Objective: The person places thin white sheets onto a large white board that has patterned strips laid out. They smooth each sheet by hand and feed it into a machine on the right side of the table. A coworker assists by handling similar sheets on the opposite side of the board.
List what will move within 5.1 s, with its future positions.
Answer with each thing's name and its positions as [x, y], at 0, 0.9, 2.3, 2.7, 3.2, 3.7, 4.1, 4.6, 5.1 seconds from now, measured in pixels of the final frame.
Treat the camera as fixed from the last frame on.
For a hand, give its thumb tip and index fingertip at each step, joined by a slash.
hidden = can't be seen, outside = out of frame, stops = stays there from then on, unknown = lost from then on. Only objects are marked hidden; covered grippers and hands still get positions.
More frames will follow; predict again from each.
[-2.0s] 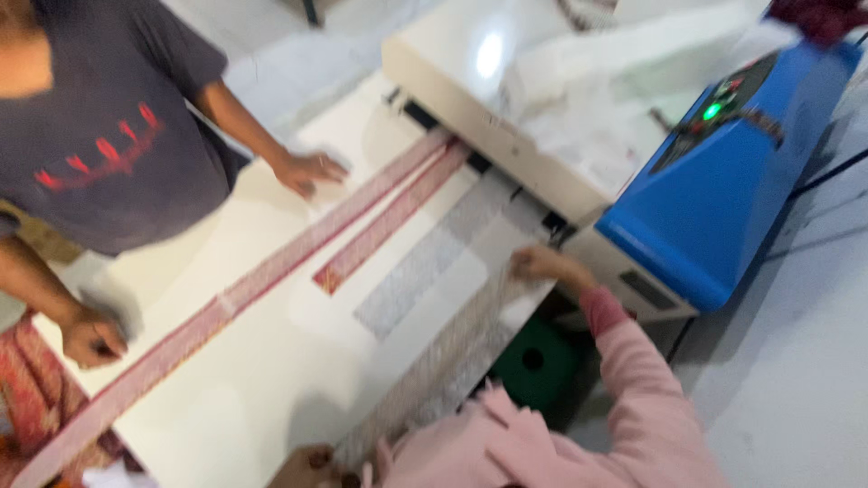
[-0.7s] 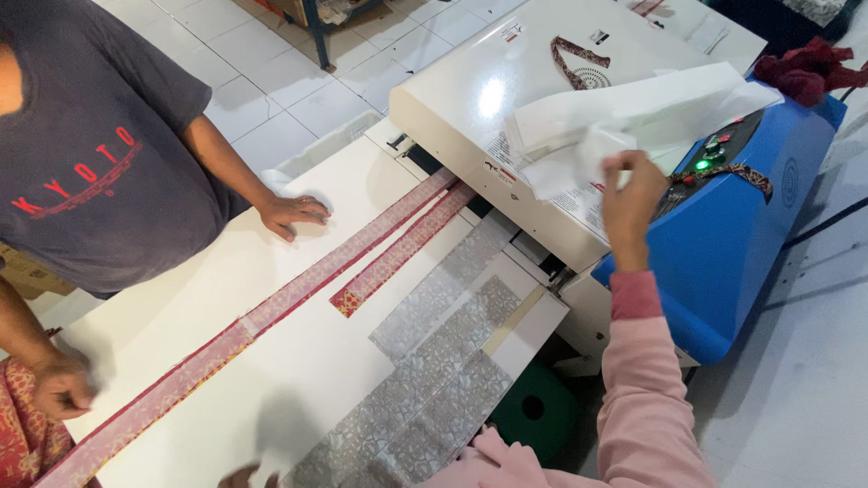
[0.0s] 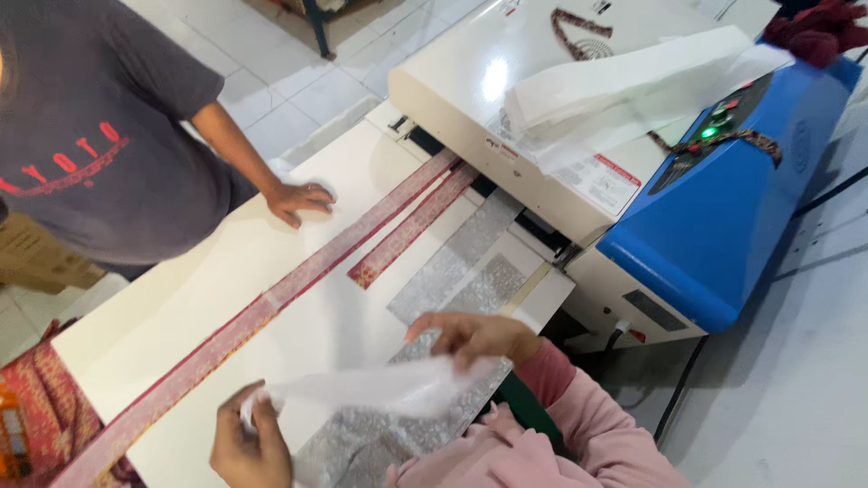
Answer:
grey patterned fabric strip: [423, 350] [423, 350] [423, 350] [423, 350] [423, 350] [423, 350] [423, 362] [458, 325] [467, 316]
thin white sheet strip: [364, 389] [397, 442] [432, 356] [434, 341] [435, 358] [423, 374] [426, 366] [459, 327] [468, 317]
left hand: [262, 403]/[261, 389] [373, 458]/[375, 447] [316, 466]/[283, 469] [316, 460]/[281, 464] [320, 466]/[314, 478] [318, 480]/[284, 482] [360, 479]/[344, 458] [402, 424]/[391, 401] [421, 414]/[408, 387]
right hand: [455, 361]/[413, 335] [433, 417]/[427, 406] [511, 269]/[519, 248] [509, 263]/[518, 245] [518, 264]/[522, 243] [514, 272]/[524, 255] [476, 308]/[497, 280] [487, 255]/[527, 233] [491, 248]/[532, 226]

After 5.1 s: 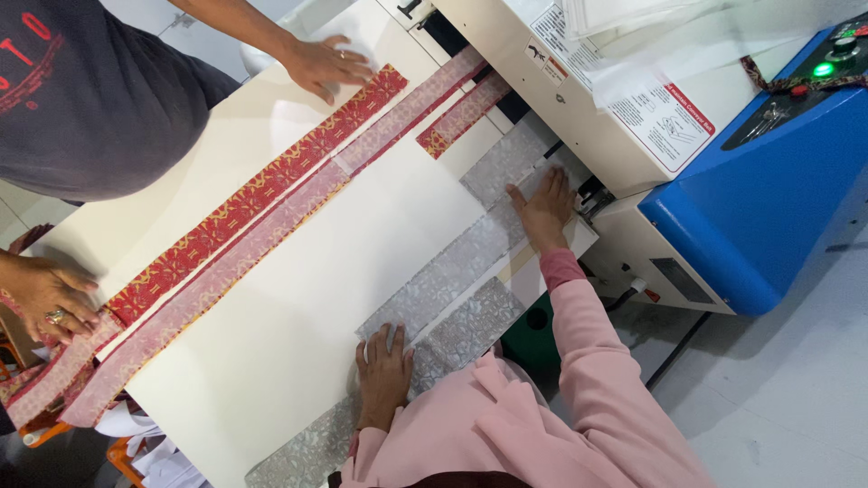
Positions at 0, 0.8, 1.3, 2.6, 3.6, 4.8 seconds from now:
grey patterned fabric strip: [468, 255] [490, 232] stops
thin white sheet strip: [468, 253] [490, 231] stops
grey patterned fabric strip: hidden [423, 370] [415, 372] [360, 278] stops
thin white sheet strip: hidden hidden hidden [692, 47] [598, 116] [364, 278]
left hand: [410, 351]/[399, 324] [408, 377]/[397, 373] [406, 400]/[403, 387] [316, 331]/[295, 311] [535, 140]/[524, 149] [260, 379]/[252, 379]
right hand: [505, 181]/[557, 158] [499, 306]/[509, 277] [473, 353]/[465, 341] [590, 79]/[598, 78] [656, 89]/[691, 37] [463, 171]/[473, 158]

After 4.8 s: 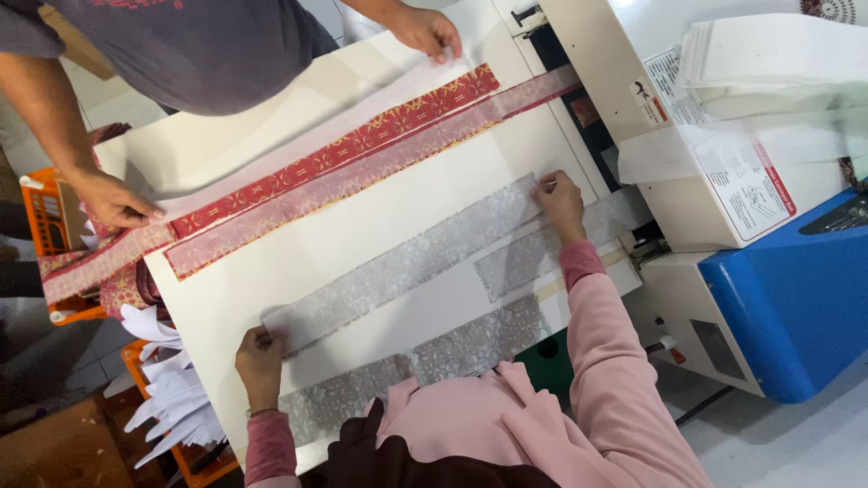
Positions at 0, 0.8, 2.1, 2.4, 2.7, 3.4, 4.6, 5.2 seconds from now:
grey patterned fabric strip: [404, 266] [404, 266] [478, 232] [493, 222] [505, 219] [514, 222] stops
thin white sheet strip: [404, 263] [388, 250] [480, 228] [495, 218] [506, 215] [514, 221] stops
grey patterned fabric strip: hidden hidden hidden hidden hidden [441, 356] [410, 321] [413, 321]
left hand: [280, 330]/[271, 328] [288, 319]/[257, 315] [389, 317]/[378, 291] [409, 307]/[398, 279] [416, 305]/[405, 276] [435, 353]/[429, 344] [291, 366]/[278, 356] [266, 361]/[232, 342]
right hand: [528, 188]/[541, 178] [531, 179]/[544, 166] [528, 188]/[578, 168] [544, 179]/[595, 162] [552, 185]/[602, 166] [521, 324]/[515, 297] [530, 258]/[538, 242] [667, 194]/[686, 164]

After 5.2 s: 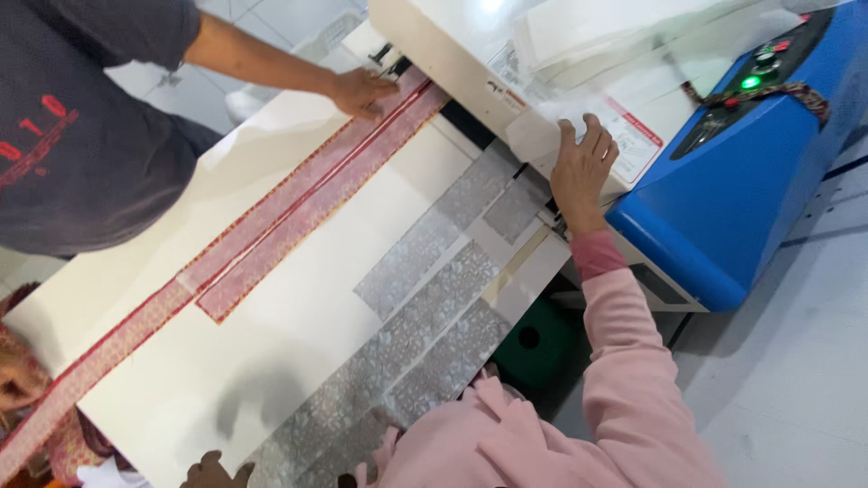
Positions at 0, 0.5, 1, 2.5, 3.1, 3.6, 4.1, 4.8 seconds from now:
grey patterned fabric strip: [373, 366] [373, 366] [373, 366] [373, 366] [373, 366] [373, 366] [414, 332] [445, 295]
thin white sheet strip: [597, 119] [543, 162] [463, 289] [391, 354] [399, 328] [398, 336] [408, 333] [443, 294]
left hand: [253, 460]/[213, 454] [446, 258]/[455, 243] [392, 354]/[382, 336] [280, 471]/[255, 468] [278, 453]/[247, 456] [273, 457]/[246, 459] [339, 445]/[328, 427] [397, 390]/[383, 366]
right hand: [560, 158]/[561, 128] [501, 219]/[507, 214] [525, 226]/[507, 219] [494, 251]/[504, 223] [497, 238]/[504, 215] [498, 241]/[505, 216] [458, 276]/[484, 244] [486, 220]/[525, 193]

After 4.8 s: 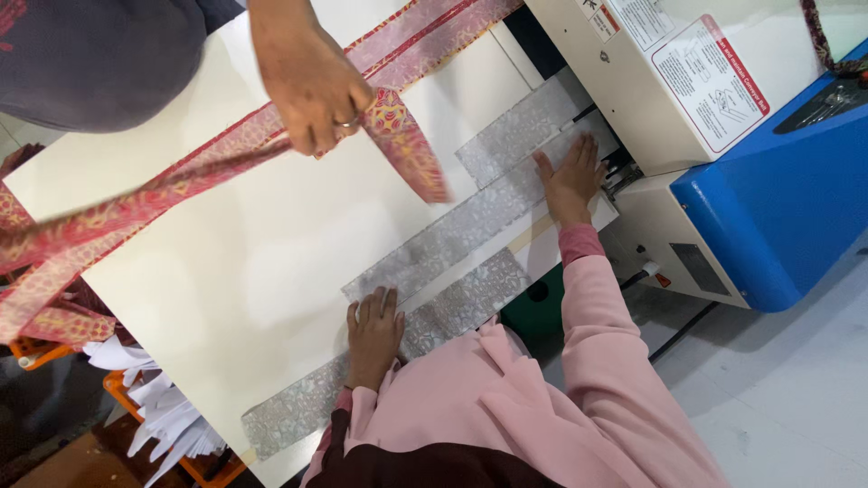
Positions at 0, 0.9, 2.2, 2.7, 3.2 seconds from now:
grey patterned fabric strip: [468, 228] [485, 215] [510, 191] stops
thin white sheet strip: [468, 226] [486, 214] [509, 190] stops
grey patterned fabric strip: hidden hidden [441, 328] [433, 341] [363, 253]
left hand: [402, 315]/[392, 289] [423, 317]/[415, 293] [428, 323]/[433, 311] [401, 363]/[399, 340] [241, 333]/[238, 333]
right hand: [534, 154]/[585, 131] [548, 166]/[584, 137] [518, 297]/[517, 285] [502, 329]/[489, 305] [474, 157]/[478, 145]

